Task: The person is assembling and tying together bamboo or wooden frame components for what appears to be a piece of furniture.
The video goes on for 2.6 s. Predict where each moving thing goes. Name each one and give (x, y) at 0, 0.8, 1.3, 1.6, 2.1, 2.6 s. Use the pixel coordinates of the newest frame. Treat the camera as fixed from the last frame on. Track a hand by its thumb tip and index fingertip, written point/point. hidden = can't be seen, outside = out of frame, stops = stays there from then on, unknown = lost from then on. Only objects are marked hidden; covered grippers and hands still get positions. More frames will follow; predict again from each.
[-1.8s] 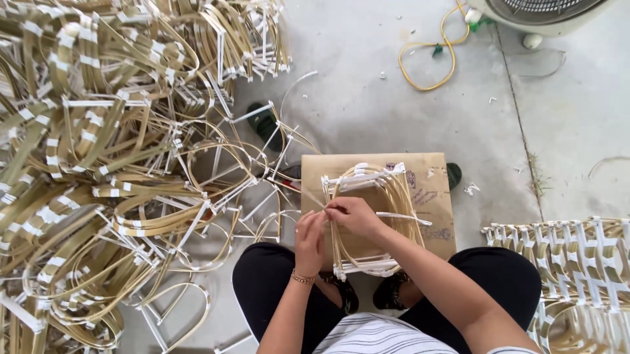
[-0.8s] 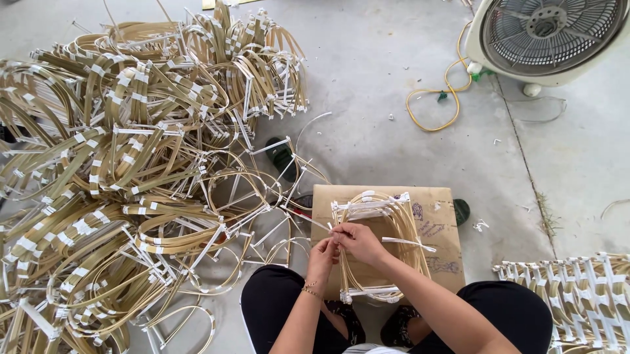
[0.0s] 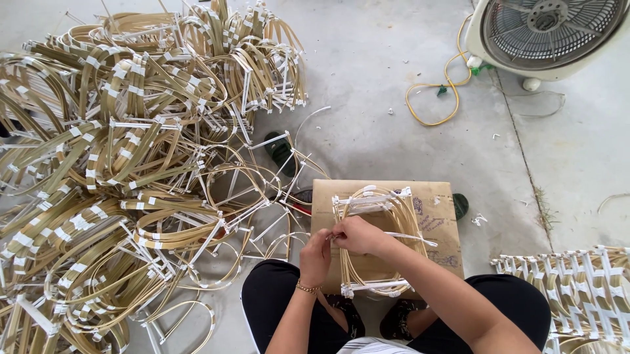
tied bundle of bamboo frames: (378, 241) (377, 233) (378, 239) (377, 234) (365, 227) outside
left hand: (327, 237)/(328, 232) (335, 237)/(334, 233) (335, 238)/(338, 236) (323, 236)/(323, 233) (318, 257)/(330, 242) (373, 278)/(381, 261)
right hand: (337, 239)/(336, 236) (338, 238)/(338, 232) (342, 241)/(340, 234) (358, 236)/(356, 234) (414, 270)/(418, 245) outside

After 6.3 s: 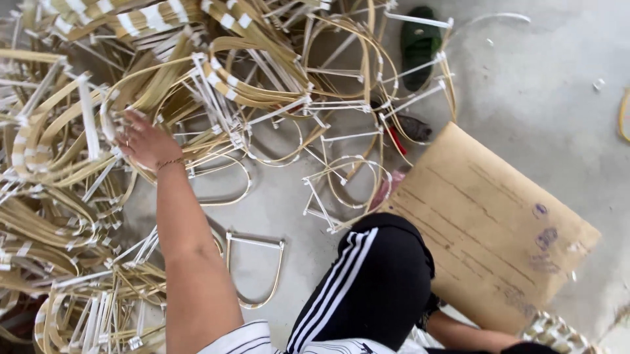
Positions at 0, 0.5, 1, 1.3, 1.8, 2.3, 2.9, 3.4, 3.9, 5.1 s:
loose tangle of thin bamboo frames: (345, 189) (354, 190) (340, 159) (362, 155) (362, 155) (362, 155) (362, 155) (362, 155) (362, 155) hidden
left hand: (161, 127)/(122, 113) (354, 232)/(362, 221) (360, 194)/(366, 184) (409, 203)/(408, 187) (435, 221)/(432, 190) (381, 212)/(370, 193) (325, 289)/(327, 282) (334, 271)/(333, 263) (344, 265)/(346, 250) (317, 183)/(312, 180)

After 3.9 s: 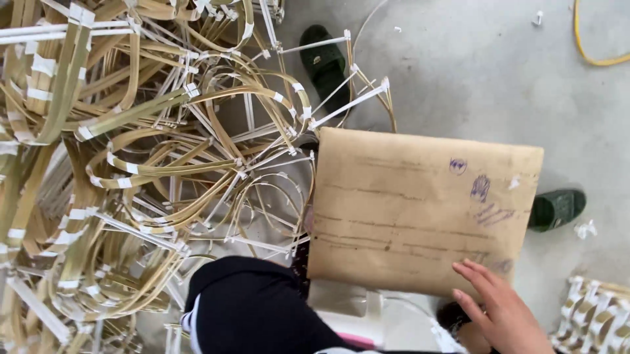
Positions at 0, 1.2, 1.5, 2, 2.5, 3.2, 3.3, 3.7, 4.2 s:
left hand: (326, 279)/(328, 263) (263, 215)/(262, 214) (321, 238)/(320, 228) (374, 219)/(369, 214) (373, 221)/(368, 212) (383, 234)/(377, 220) (373, 234)/(369, 220) (327, 221)/(321, 210) (384, 277)/(403, 243)
right hand: (458, 294)/(456, 264) (393, 283)/(394, 277) (396, 284)/(397, 281) (394, 253)/(392, 240) (395, 266)/(394, 263) unknown

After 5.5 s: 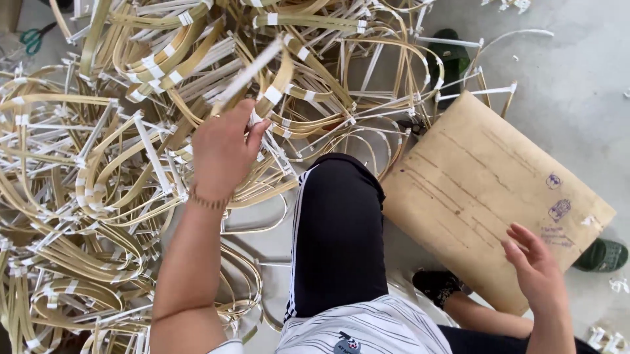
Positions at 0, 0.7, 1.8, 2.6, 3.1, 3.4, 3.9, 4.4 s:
U-shaped bamboo frame with white crossbar: (251, 87) outside (539, 234) (538, 216) (523, 212) (520, 207) (524, 213) (524, 213)
U-shaped bamboo frame with white crossbar: hidden hidden hidden hidden hidden hidden (331, 71) (467, 46)
left hand: (268, 123)/(254, 103) (560, 238)/(574, 219) (474, 205)/(469, 213) (465, 189)/(456, 184) (461, 190)/(470, 172) (463, 191)/(464, 167) (347, 77)/(344, 73) (402, 43)/(385, 54)
right hand: (510, 243)/(516, 223) (608, 296)/(597, 280) (527, 278)/(560, 270) (537, 272)/(558, 257) (515, 250)/(539, 240) (508, 249)/(539, 241) (543, 257)/(558, 249) (533, 239)/(525, 224)

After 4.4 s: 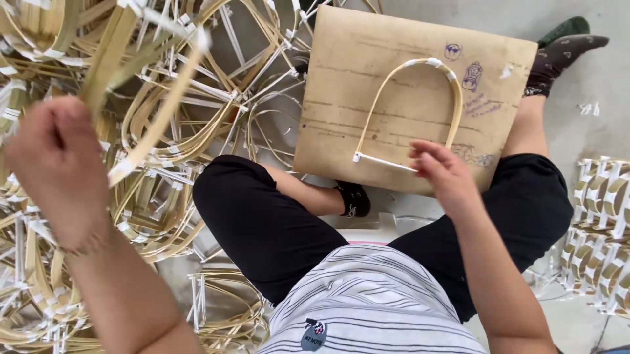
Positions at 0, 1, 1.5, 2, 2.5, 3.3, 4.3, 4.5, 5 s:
U-shaped bamboo frame with white crossbar: (138, 84) (407, 181) (404, 187) (425, 144) (424, 142) (417, 148) stops
U-shaped bamboo frame with white crossbar: hidden hidden hidden hidden hidden (260, 175) (425, 137) (423, 137) (412, 148)
left hand: (104, 107)/(114, 118) (326, 136)/(346, 127) (319, 126)/(331, 137) (380, 121)/(374, 98) (376, 117)/(376, 95) (297, 193)/(288, 174) (374, 148)/(369, 123) (373, 144)/(368, 119) (194, 157)/(156, 145)
right hand: (426, 155)/(416, 142) (436, 178)/(463, 148) (450, 159)/(464, 137) (447, 158)/(471, 135) (449, 154)/(474, 131) (355, 197)/(377, 149) (457, 171)/(477, 147) (452, 170)/(473, 149) (480, 170)/(491, 155)

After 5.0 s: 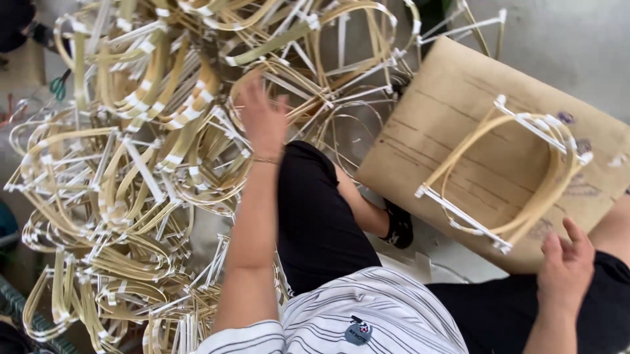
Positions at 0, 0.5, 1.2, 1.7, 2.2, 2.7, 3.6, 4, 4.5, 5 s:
U-shaped bamboo frame with white crossbar: hidden (207, 82) (329, 141) (476, 212) (465, 223) (449, 243) (486, 242) (511, 191) (507, 196) (516, 190)
left hand: (285, 103)/(259, 77) (232, 109)/(223, 116) unknown
right hand: (549, 237)/(568, 228) (519, 228)/(523, 213) (459, 236)/(465, 214) (482, 253)/(498, 228) (510, 248)/(544, 239) (501, 255)/(520, 248) (532, 267)/(551, 253) (529, 229)/(578, 218) (527, 230)/(571, 219) (555, 254)/(592, 241)

